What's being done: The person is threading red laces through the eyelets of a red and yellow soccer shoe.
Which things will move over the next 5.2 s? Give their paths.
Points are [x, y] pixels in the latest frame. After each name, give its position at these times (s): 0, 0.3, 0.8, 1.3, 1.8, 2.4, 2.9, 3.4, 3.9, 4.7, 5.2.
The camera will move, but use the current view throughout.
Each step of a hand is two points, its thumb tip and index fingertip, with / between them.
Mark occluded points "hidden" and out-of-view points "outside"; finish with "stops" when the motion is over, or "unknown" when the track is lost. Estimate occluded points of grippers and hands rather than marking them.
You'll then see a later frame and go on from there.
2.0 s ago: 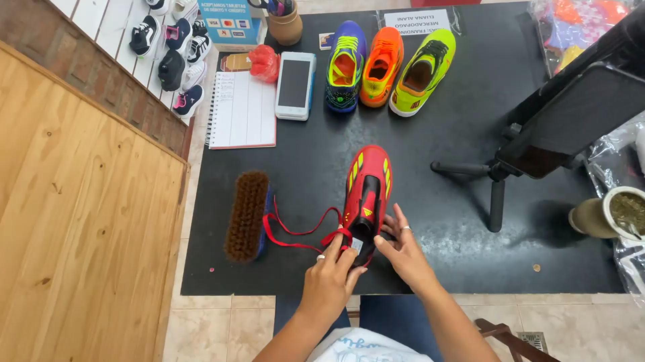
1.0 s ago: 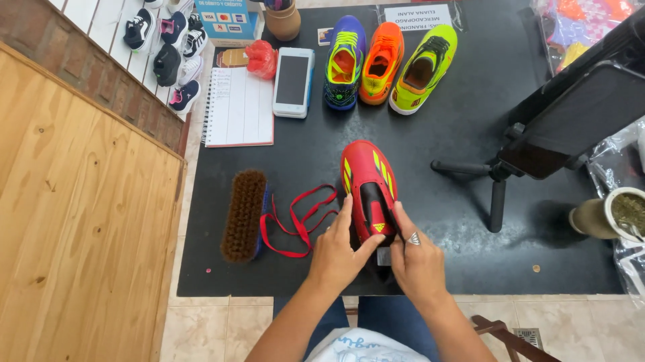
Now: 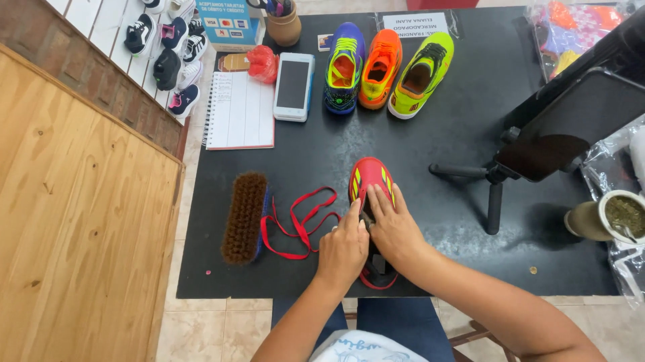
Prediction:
red and yellow soccer shoe: [373, 219] [378, 221] [377, 227] [391, 239] [373, 249] stops
red shoelace: [298, 223] [298, 223] [298, 223] [298, 223] [308, 214] [339, 238] [360, 267] [347, 247] [349, 229] [366, 212] [355, 171]
left hand: [362, 226]/[360, 200] [369, 227]/[381, 206] [368, 235]/[370, 211] [330, 237]/[330, 226] [321, 227]/[315, 223] [349, 249]/[348, 238] [294, 251]/[277, 275] [84, 250]/[98, 258] [365, 261]/[374, 270] [318, 205]/[324, 225] [322, 171]/[337, 169]
right hand: [374, 230]/[370, 216] [388, 237]/[376, 217] [388, 247]/[372, 234] [424, 262]/[420, 224] [391, 288]/[401, 240] [364, 251]/[363, 262] [445, 267]/[449, 287] [628, 278]/[633, 299] [383, 242]/[394, 261] [462, 249]/[444, 253] [469, 243]/[459, 249]

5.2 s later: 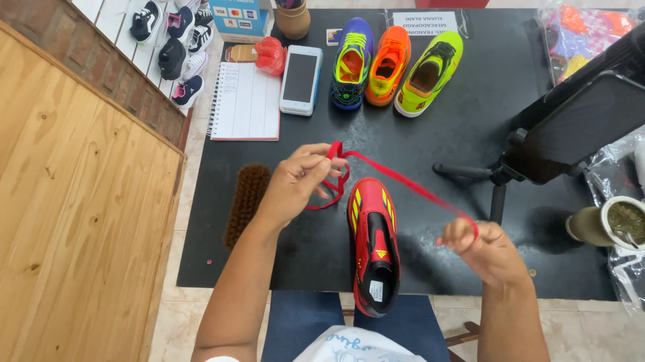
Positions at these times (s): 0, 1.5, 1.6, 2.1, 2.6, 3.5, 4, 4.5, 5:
red shoelace: [363, 164] [355, 187] [354, 188] [352, 178] [353, 177] [355, 175] [357, 173] [424, 208] [399, 185]
left hand: [328, 164]/[342, 163] [381, 237]/[383, 240] [376, 234]/[377, 237] [358, 204]/[359, 197] [363, 205]/[363, 201] [364, 213]/[355, 217] [373, 234]/[352, 206] [386, 233]/[370, 193] [318, 198]/[335, 201]
right hand: [471, 243]/[460, 248] [380, 230]/[381, 223] [376, 227]/[376, 223] [382, 220]/[383, 216] [368, 222]/[371, 220] [365, 220]/[367, 217] [384, 217]/[386, 213] [457, 215]/[460, 221] [469, 211]/[462, 187]

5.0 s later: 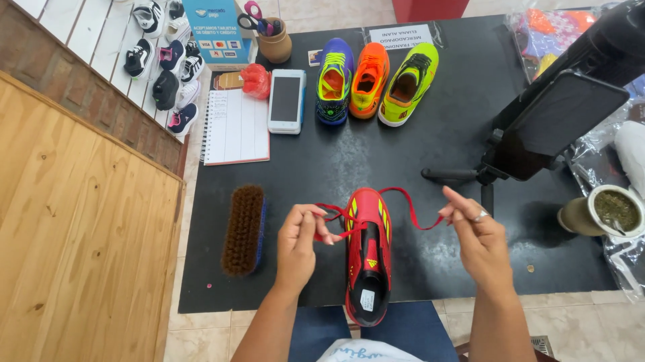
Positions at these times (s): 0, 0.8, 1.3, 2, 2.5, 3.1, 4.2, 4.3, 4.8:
red shoelace: [383, 194] [392, 191] [391, 190] [388, 188] [388, 190] [380, 223] [381, 209] stops
left hand: [308, 214]/[325, 215] [375, 233]/[371, 232] [377, 232]/[375, 231] [379, 232]/[376, 230] [376, 227]/[373, 229] [382, 281]/[379, 286] [366, 217]/[368, 200] [372, 218]/[375, 202] [358, 215]/[357, 193]
right hand: [456, 214]/[446, 191] [385, 220]/[391, 202] [381, 219]/[388, 200] [381, 224]/[383, 214] [380, 282]/[392, 209] [371, 258]/[384, 217] [374, 231]/[367, 245] [375, 230]/[367, 245] [375, 235]/[369, 247]

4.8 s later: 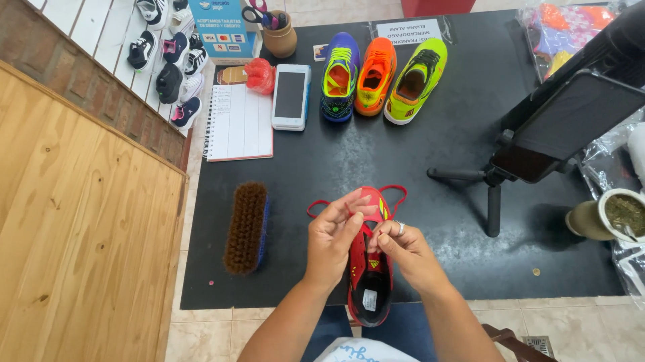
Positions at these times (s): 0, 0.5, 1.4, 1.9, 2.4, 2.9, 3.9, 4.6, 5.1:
red shoelace: [385, 211] [383, 211] [377, 200] [361, 225] [362, 241] [365, 241] [369, 236] [373, 235] [377, 227]
left hand: [361, 216]/[361, 192] [369, 236]/[377, 221] [372, 225]/[383, 229] [381, 319]/[397, 317] [399, 340]/[421, 334] [393, 335]/[415, 339] [356, 354]/[361, 351] [366, 267]/[351, 246] [374, 270]/[345, 277]
right hand: [378, 235]/[371, 247] [373, 239]/[366, 242] [404, 195]/[375, 206] [377, 207]/[371, 190] [383, 183]/[380, 179] [361, 193]/[367, 179] [379, 189]/[387, 203] [397, 221]/[390, 209] [400, 196]/[399, 196]

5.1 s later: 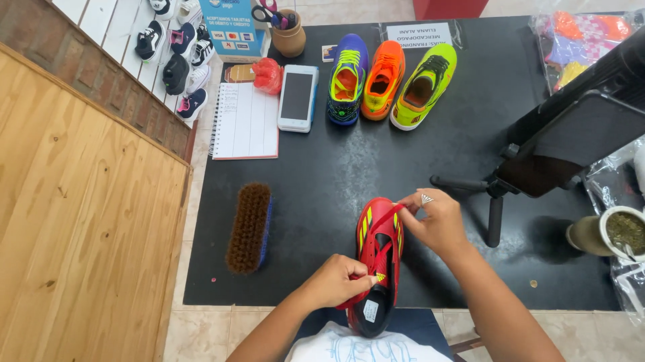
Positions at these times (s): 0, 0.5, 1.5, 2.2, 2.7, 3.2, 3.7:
red shoelace: [379, 236] [379, 237] [377, 238] [378, 240] [379, 245] [379, 247] [378, 258]
left hand: [374, 278]/[345, 285] [379, 270]/[355, 273] [379, 271]/[354, 273] [377, 268]/[359, 273] [385, 288]/[361, 296] [382, 292]/[357, 302] [382, 298]/[356, 305]
right hand: [402, 207]/[402, 207] [401, 209]/[388, 212] [399, 211]/[387, 201] [395, 219]/[382, 216] [388, 221]/[377, 223] [403, 234]/[388, 229] [394, 224]/[390, 213]

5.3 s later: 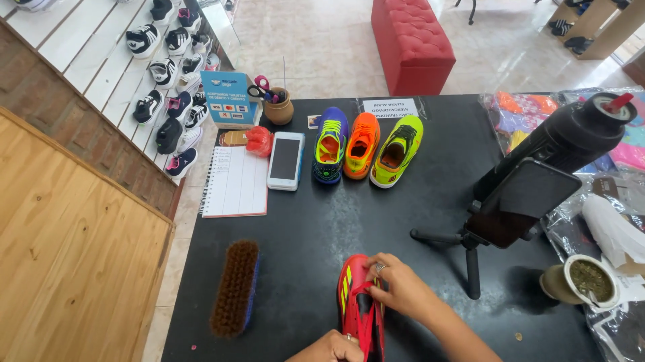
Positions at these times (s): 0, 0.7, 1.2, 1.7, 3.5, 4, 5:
red and yellow soccer shoe: [361, 317] [363, 330] [362, 324] [361, 324] [363, 322] [363, 321] outside
red shoelace: [363, 316] [360, 315] [361, 316] [360, 319] [424, 309] [388, 288] [357, 303]
right hand: [369, 288]/[377, 286] [369, 290]/[378, 293] [369, 302]/[384, 298] [368, 285]/[365, 294] [622, 360]/[600, 338] [458, 325]/[445, 328] [371, 140]/[357, 144]

